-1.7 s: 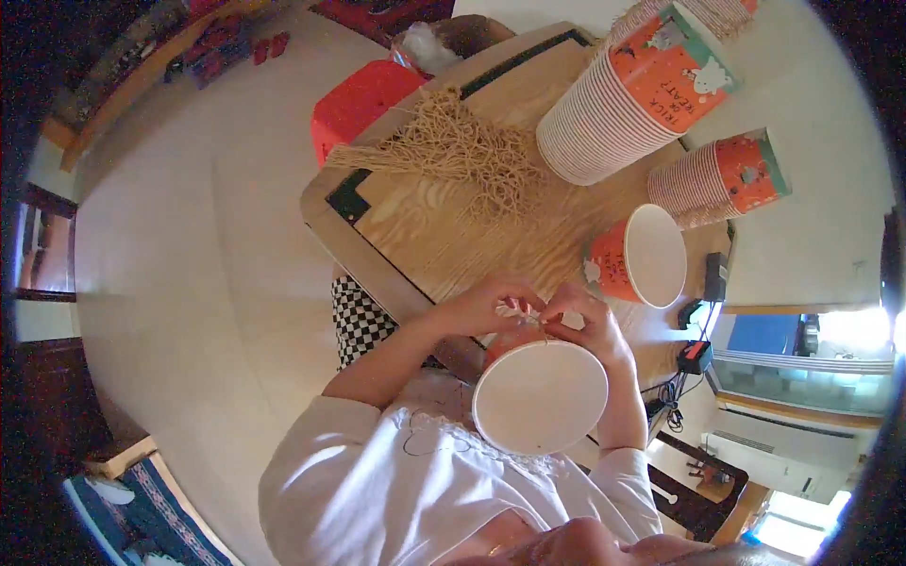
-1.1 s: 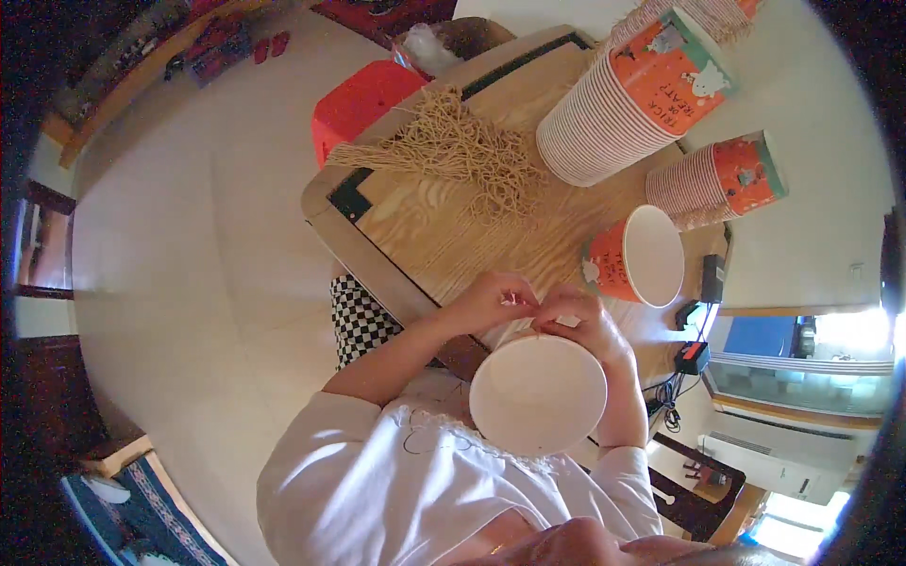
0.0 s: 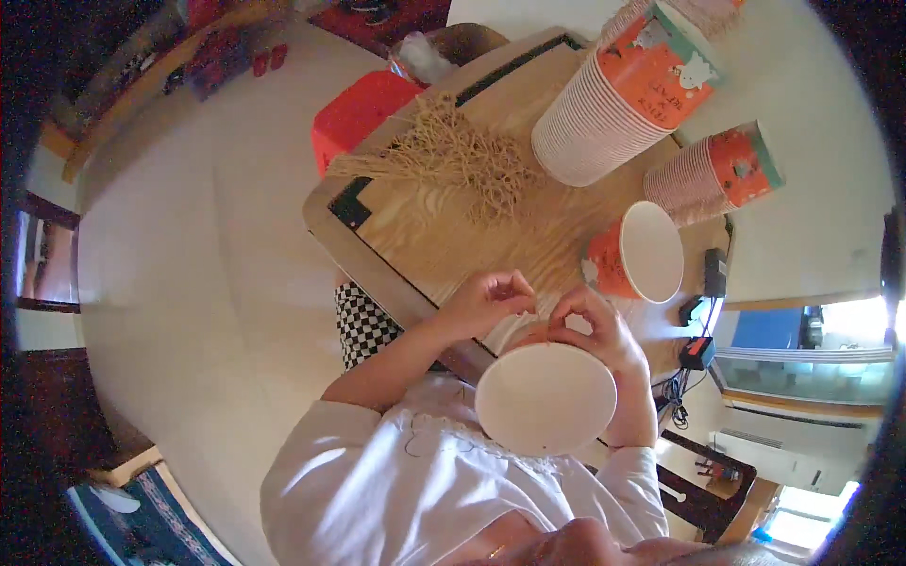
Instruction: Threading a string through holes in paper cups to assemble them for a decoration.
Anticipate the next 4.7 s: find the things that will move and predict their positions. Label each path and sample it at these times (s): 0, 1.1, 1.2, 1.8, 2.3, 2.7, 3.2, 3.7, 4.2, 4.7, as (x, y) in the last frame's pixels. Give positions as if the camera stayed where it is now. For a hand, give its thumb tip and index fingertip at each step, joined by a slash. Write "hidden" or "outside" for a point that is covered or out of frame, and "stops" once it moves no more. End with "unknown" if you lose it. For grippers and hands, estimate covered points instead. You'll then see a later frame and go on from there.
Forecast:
orange paper cup with white inside: (545, 392) (549, 317) (559, 297) (517, 324) (476, 328) (545, 288) stops
piece of tan string: (539, 317) (520, 277) (508, 270) (443, 272) (474, 250) (518, 271) (569, 295) (558, 289) (574, 293) (571, 295)
left hand: (531, 305)/(530, 306) (499, 281)/(512, 264) (460, 282)/(480, 258) (373, 288)/(362, 197) (450, 304)/(460, 285) (537, 305)/(533, 310) (559, 301)/(554, 303) (561, 294)/(559, 286) (565, 293)/(562, 288) (569, 297)/(567, 290)
right hand: (553, 334)/(556, 320) (600, 303)/(604, 276) (619, 301)/(620, 276) (533, 410)/(531, 391) (515, 291)/(517, 288) (569, 331)/(572, 309) (583, 312)/(590, 306) (582, 318)/(599, 292) (590, 310)/(602, 301) (592, 309)/(600, 298)

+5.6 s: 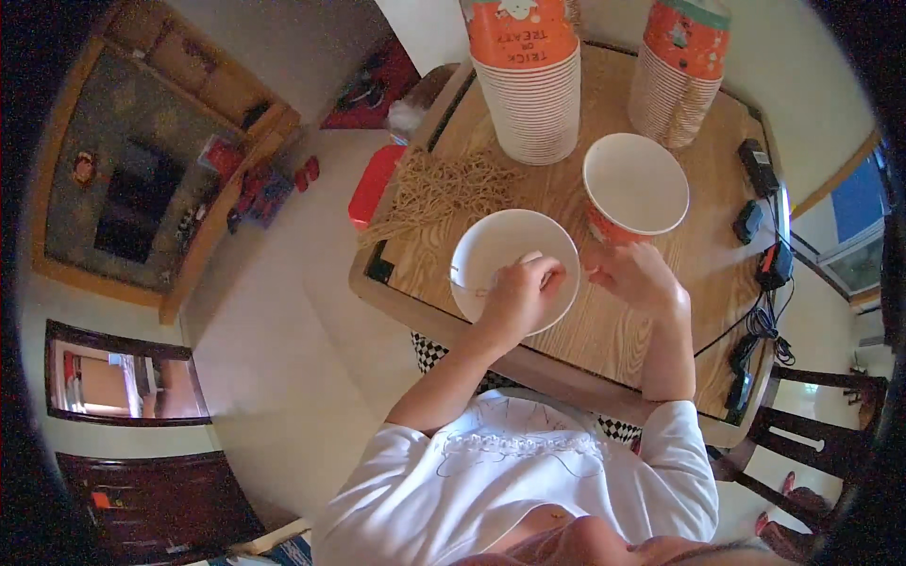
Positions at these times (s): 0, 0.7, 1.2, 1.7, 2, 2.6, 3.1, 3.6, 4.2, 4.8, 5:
orange paper cup with white inside: (512, 269) (512, 269) (503, 269) (507, 309) (579, 349) (568, 354) (566, 365) (564, 375) (564, 375) (564, 370) (556, 374)
piece of tan string: (484, 291) (483, 292) (478, 294) (549, 260) (575, 384) (561, 391) (557, 395) (554, 399) (552, 401) (558, 372) (553, 372)
left hand: (556, 278)/(556, 272) (563, 277)/(561, 275) (557, 275)/(556, 267) (534, 254)/(542, 247) (545, 292)/(541, 286) (549, 284)/(548, 284) (551, 295)/(546, 296) (538, 309)/(533, 296) (530, 314)/(531, 309) (542, 311)/(546, 303) (540, 303)/(540, 301)
right hand: (598, 272)/(596, 262) (591, 282)/(588, 269) (578, 278)/(570, 266) (586, 266)/(585, 260) (578, 272)/(575, 267) (556, 268)/(554, 257) (559, 282)/(569, 278) (561, 293)/(565, 287) stops

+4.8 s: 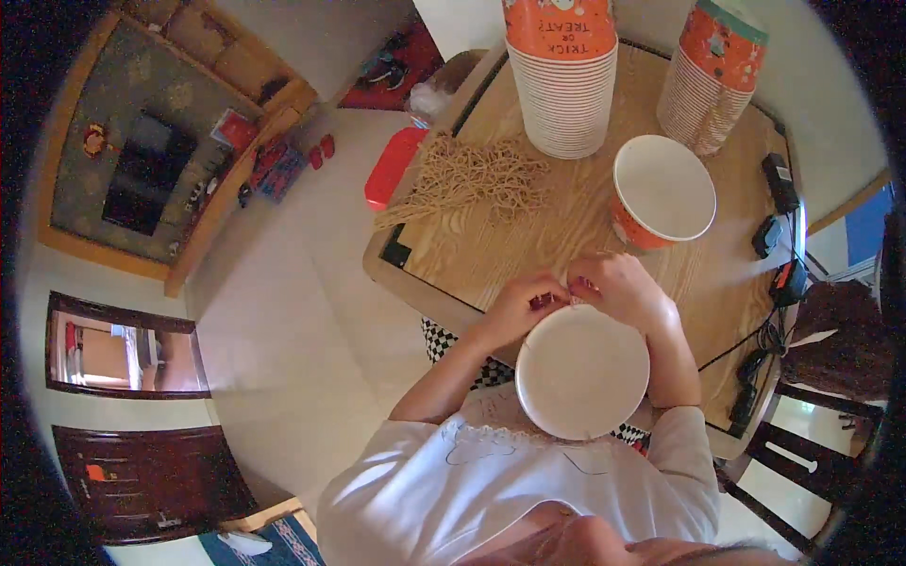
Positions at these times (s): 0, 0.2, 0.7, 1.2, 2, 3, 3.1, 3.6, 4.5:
orange paper cup with white inside: (582, 371) (575, 373) (572, 375) (568, 372) (562, 369) (567, 366) (565, 366) (564, 371) (560, 375)
left hand: (562, 307)/(566, 300) (561, 300)/(560, 297) (562, 294)/(562, 298) (559, 284)/(556, 291) (544, 285)/(540, 285) (537, 294)/(530, 284) (539, 294)/(532, 283) (539, 300)/(533, 289) (539, 306)/(532, 295)
right hand: (581, 291)/(585, 288) (580, 291)/(582, 286) (576, 296)/(580, 286) (572, 296)/(570, 278) (572, 292)/(573, 282) (568, 291)/(568, 281) (567, 292)/(567, 282) (562, 301)/(555, 290) (563, 303)/(558, 296)

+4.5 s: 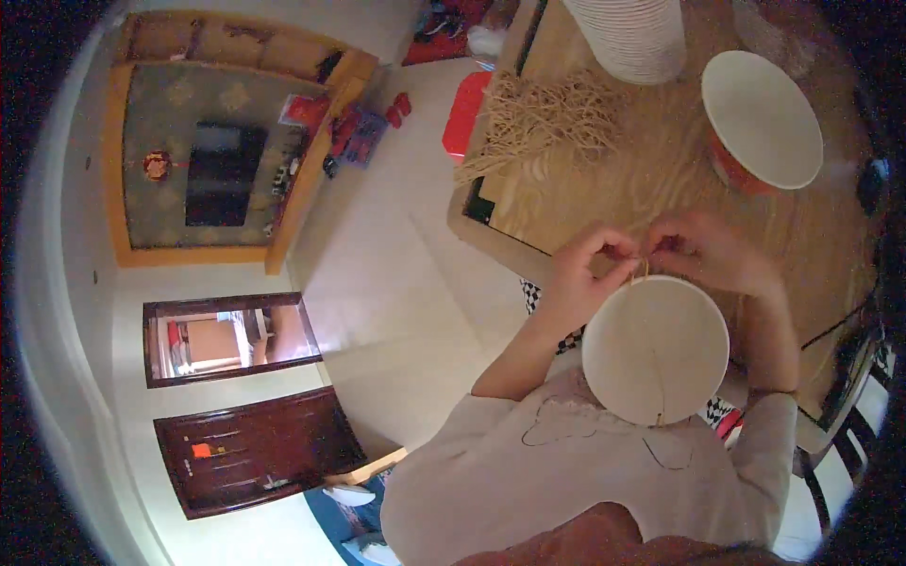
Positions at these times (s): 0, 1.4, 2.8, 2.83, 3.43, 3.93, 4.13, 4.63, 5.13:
left hand: (633, 266)/(625, 253) (622, 265)/(622, 250) (612, 265)/(629, 263) (612, 266)/(629, 264) (623, 278)/(622, 259) (630, 269)/(627, 259) (629, 290)/(628, 276) (618, 268)/(624, 269) (633, 272)/(643, 261)
right hand: (659, 264)/(654, 255) (665, 255)/(664, 247) (667, 257)/(670, 251) (668, 257)/(671, 250) (667, 250)/(670, 243) (668, 256)/(669, 250) stops

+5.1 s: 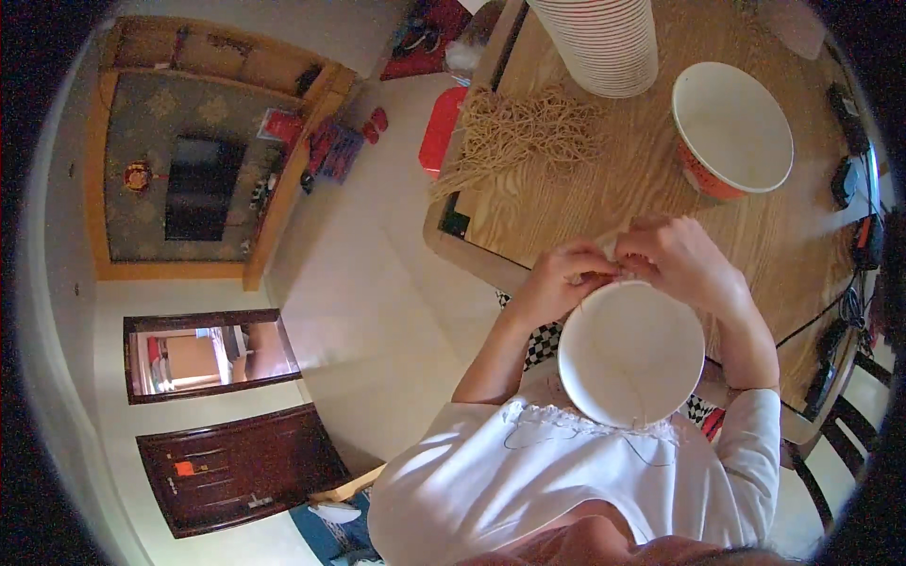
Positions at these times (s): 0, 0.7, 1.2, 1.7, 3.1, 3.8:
left hand: (606, 281)/(615, 270) (607, 271)/(604, 268) (613, 275)/(608, 274) (609, 274)/(614, 260) (607, 270)/(608, 264) (596, 259)/(597, 252)
right hand: (633, 267)/(636, 260) (636, 274)/(637, 266) (632, 273)/(635, 264) (637, 266)/(639, 257) (628, 271)/(638, 256) (622, 262)/(617, 245)

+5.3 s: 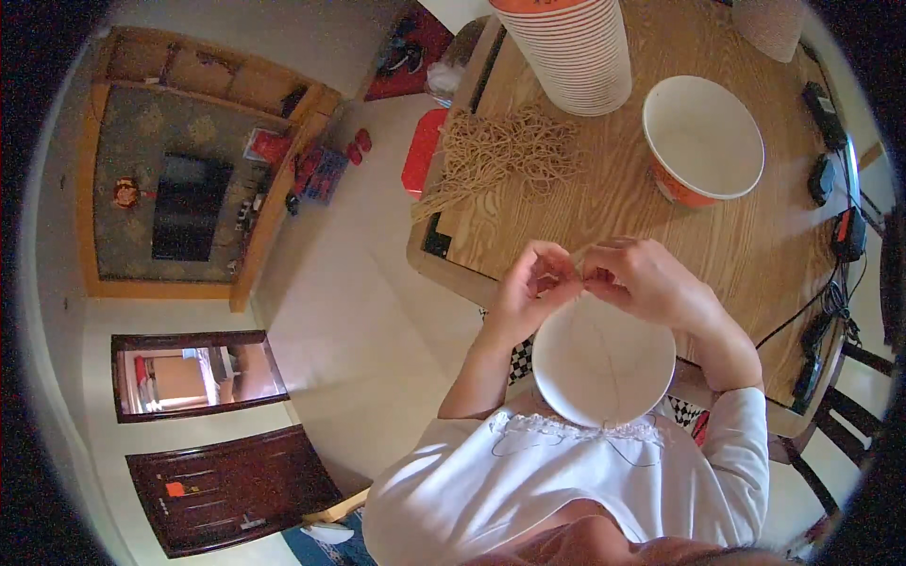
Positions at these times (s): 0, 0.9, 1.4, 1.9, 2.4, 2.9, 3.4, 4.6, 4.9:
left hand: (574, 278)/(563, 258) (562, 284)/(552, 255) (573, 288)/(563, 275) (573, 289)/(570, 271) (570, 289)/(568, 282) (564, 285)/(564, 275) stops
right hand: (597, 287)/(600, 280) (589, 285)/(586, 276) (588, 282)/(587, 273) (585, 287)/(587, 279) (590, 288)/(591, 278) (577, 293)/(582, 273) (585, 285)/(586, 275) stops

